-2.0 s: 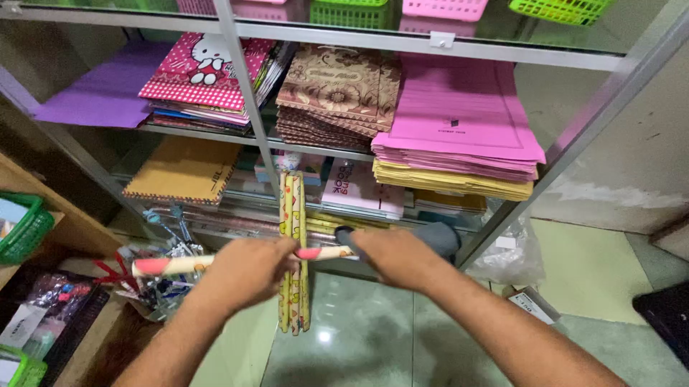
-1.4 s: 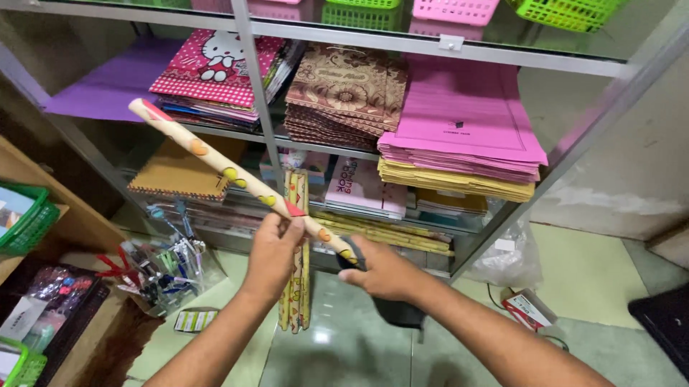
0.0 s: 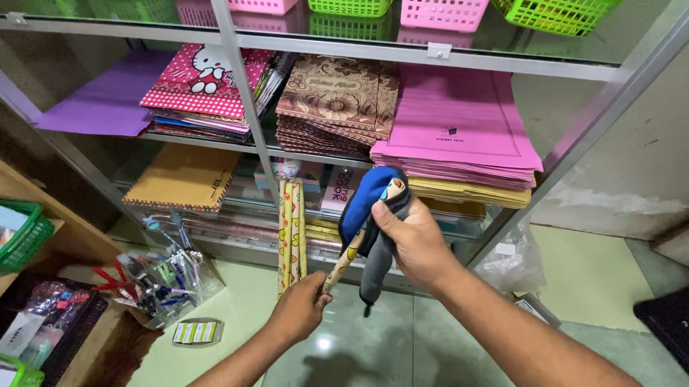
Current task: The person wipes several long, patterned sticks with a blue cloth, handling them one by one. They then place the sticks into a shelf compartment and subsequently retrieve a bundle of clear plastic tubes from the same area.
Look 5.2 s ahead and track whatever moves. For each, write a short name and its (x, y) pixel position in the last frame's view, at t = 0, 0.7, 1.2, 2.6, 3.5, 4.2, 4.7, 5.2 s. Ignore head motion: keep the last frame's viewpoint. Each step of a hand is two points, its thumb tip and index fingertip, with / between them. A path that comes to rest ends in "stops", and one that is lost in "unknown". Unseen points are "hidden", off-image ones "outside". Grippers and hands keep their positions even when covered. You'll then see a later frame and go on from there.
blue and grey cloth: (372, 226) (458, 269) (557, 283) (448, 299) (406, 296) (358, 230) (366, 225) (364, 250)
cream patterned paper roll: (347, 256) (353, 263) (410, 255) (373, 245) hidden hidden hidden hidden
cream patterned paper roll: hidden hidden hidden hidden (279, 255) (284, 227) (330, 224) (287, 227)
left hand: (330, 295)/(319, 291) (301, 282)/(300, 274) (364, 260)/(368, 256) (354, 231)/(353, 227) (287, 267)/(271, 259) (290, 242)/(282, 238) (327, 238)/(320, 231) (287, 241)/(281, 233)
right hand: (376, 203)/(365, 191) (428, 246)/(426, 236) (517, 272)/(515, 258) (447, 287)/(443, 283) (410, 287)/(403, 280) (373, 211)/(365, 233) (377, 222)/(359, 220) (390, 209)/(371, 230)

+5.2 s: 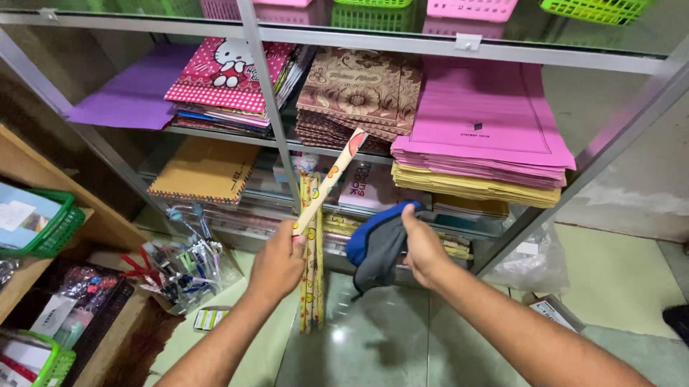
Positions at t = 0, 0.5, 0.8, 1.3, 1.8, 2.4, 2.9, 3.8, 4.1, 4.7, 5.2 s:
blue and grey cloth: (379, 247) (363, 220) (330, 222) (388, 229) (393, 271) (425, 257) (459, 242) (363, 263) (372, 272) (384, 269) (461, 288)
cream patterned paper roll: (301, 223) (283, 257) (306, 244) (345, 236) (378, 244) (347, 223) (276, 214) (350, 243) (374, 232) (378, 252) (330, 231)
left hand: (301, 236)/(296, 228) (302, 255)/(303, 245) (331, 246)/(337, 229) (360, 245)/(347, 237) (355, 243)/(349, 238) (324, 229)/(315, 220) (253, 230)/(246, 221) (326, 278)/(328, 258) (334, 271)/(334, 259) (318, 227)/(322, 234) (233, 202)/(243, 211)
right hand: (406, 206)/(386, 227) (384, 202)/(360, 220) (351, 256)/(329, 218) (373, 246)/(364, 228) (371, 251)/(371, 239) (413, 237)/(409, 230) (459, 216)/(459, 212) (359, 251)/(357, 237) (361, 245)/(364, 228) (380, 268)/(389, 255) (426, 271)/(428, 259)

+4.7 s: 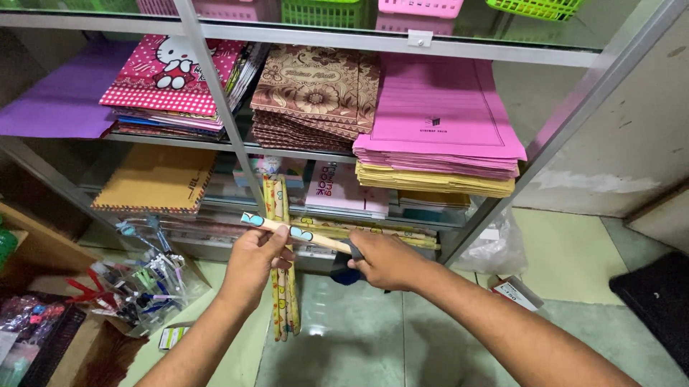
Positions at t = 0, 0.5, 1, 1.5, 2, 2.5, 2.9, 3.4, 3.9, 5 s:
blue and grey cloth: (353, 264) (430, 276) (520, 286) (504, 290) (467, 285) (458, 280) (437, 282) (374, 253) (344, 255) (387, 255)
cream patterned paper roll: (347, 248) (297, 231) (378, 254) (399, 244) (365, 236) hidden hidden hidden hidden hidden
yellow paper roll with orange prints: hidden hidden hidden hidden hidden (271, 242) (270, 251) (252, 236) (296, 233) (272, 221)
left hand: (282, 228)/(289, 234) (189, 208)/(201, 217) (305, 241)/(311, 247) (340, 225)/(345, 228) (316, 217)/(321, 220) (299, 235)/(297, 233) (276, 256)/(260, 256) (255, 242)/(254, 238) (302, 245)/(304, 235) (248, 213)/(259, 219)
right hand: (350, 264)/(357, 250) (396, 263)/(397, 250) (496, 279)/(486, 265) (474, 274)/(477, 266) (435, 276)/(438, 262) (437, 274)/(439, 264) (415, 278)/(411, 261) (365, 241)/(354, 231) (346, 201)/(314, 202) (364, 251)/(372, 238)

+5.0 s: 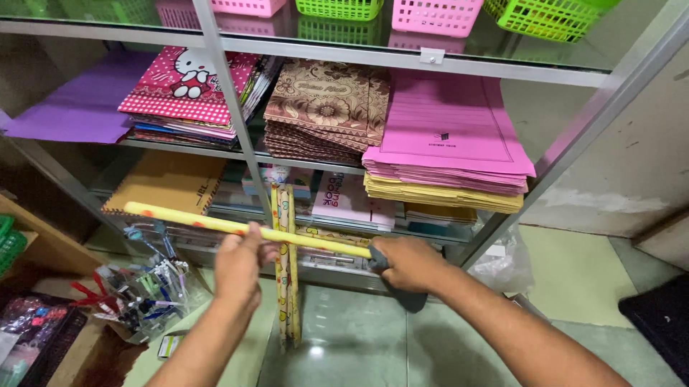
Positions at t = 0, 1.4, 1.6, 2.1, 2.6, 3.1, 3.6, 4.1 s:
blue and grey cloth: (396, 275) (340, 282) (349, 264) (350, 258) (396, 220) (416, 229) (498, 321) (454, 297)
yellow paper roll with orange prints: (280, 236) (358, 232) (375, 212) (386, 210) (366, 270) (377, 280) (382, 265) (364, 246)
left hand: (256, 227)/(267, 234) (316, 241)/(308, 229) (318, 288)/(317, 262) (339, 319)/(337, 314) (306, 336)/(312, 326) (365, 304)/(366, 287) (367, 266)/(377, 261) (342, 246)/(347, 237)
right hand: (372, 270)/(381, 257) (338, 250)/(343, 238) (360, 226)/(363, 218) (368, 220)/(371, 212) (428, 187)/(431, 182) (448, 200)/(450, 192) (455, 309)/(456, 277) (430, 286)/(437, 273)

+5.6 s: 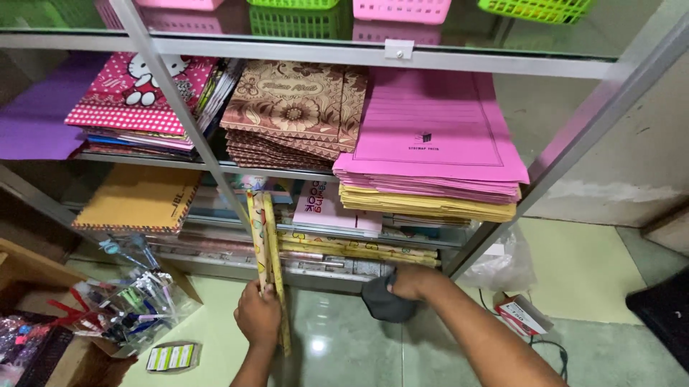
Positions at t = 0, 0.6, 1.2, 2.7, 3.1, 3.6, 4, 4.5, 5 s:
blue and grey cloth: (388, 298) (342, 262) (357, 218) (411, 217) (343, 275) (333, 290) (428, 249) (431, 271) (433, 278)
cream patterned paper roll: (264, 271) (304, 265) (315, 281) (358, 271) (351, 274) (340, 262) (324, 233) (285, 238) (310, 251)
left hand: (269, 287)/(259, 283) (302, 283)/(307, 265) (301, 301)/(320, 275) (341, 296)/(356, 264) (334, 293)/(343, 282) (312, 266)/(313, 251) (227, 221)/(233, 223) (161, 213)/(178, 221) (256, 243)/(260, 249)
right hand: (388, 285)/(402, 276) (367, 247)/(353, 227) (404, 175)/(374, 184) (470, 151)/(431, 152) (357, 216)/(355, 219) (313, 283)/(329, 279) (344, 256)/(363, 241) (402, 261)/(414, 251) (415, 280)/(426, 265)

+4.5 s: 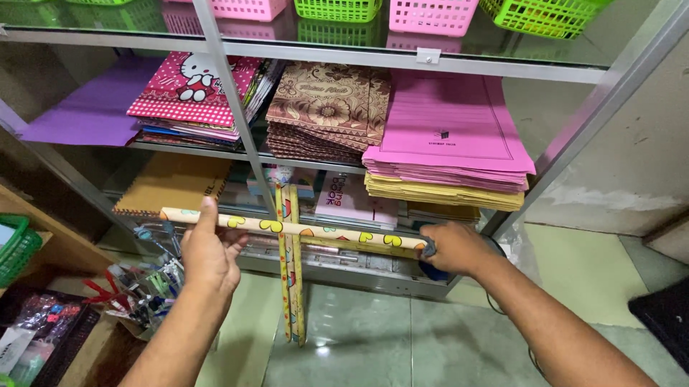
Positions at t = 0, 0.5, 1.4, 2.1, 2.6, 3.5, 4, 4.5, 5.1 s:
blue and grey cloth: (444, 262) (445, 268) (478, 305) (442, 294) (424, 301) (362, 285) (348, 257) (366, 249) (354, 225)
cream patterned paper roll: (307, 231) (329, 246) (385, 257) (362, 248) (364, 250) hidden hidden hidden hidden
pale yellow patterned paper roll: (297, 269) (297, 269) (297, 269) (297, 269) (297, 269) (292, 261) (285, 235) (297, 200) (348, 232)
left hand: (205, 200)/(217, 208) (282, 234)/(285, 240) (350, 242)/(353, 246) (315, 239)/(314, 238) (317, 236)/(322, 233) (299, 277)/(289, 277) (287, 247)/(281, 233) (298, 216)/(299, 196) (346, 239)/(348, 223)
right hand: (417, 252)/(427, 244) (429, 270)/(438, 257) (460, 296)/(460, 278) (430, 291)/(426, 277) (415, 282)/(415, 247) (371, 279)/(372, 273) (351, 246)/(347, 232) (378, 228)/(358, 207) (369, 235)/(340, 190)

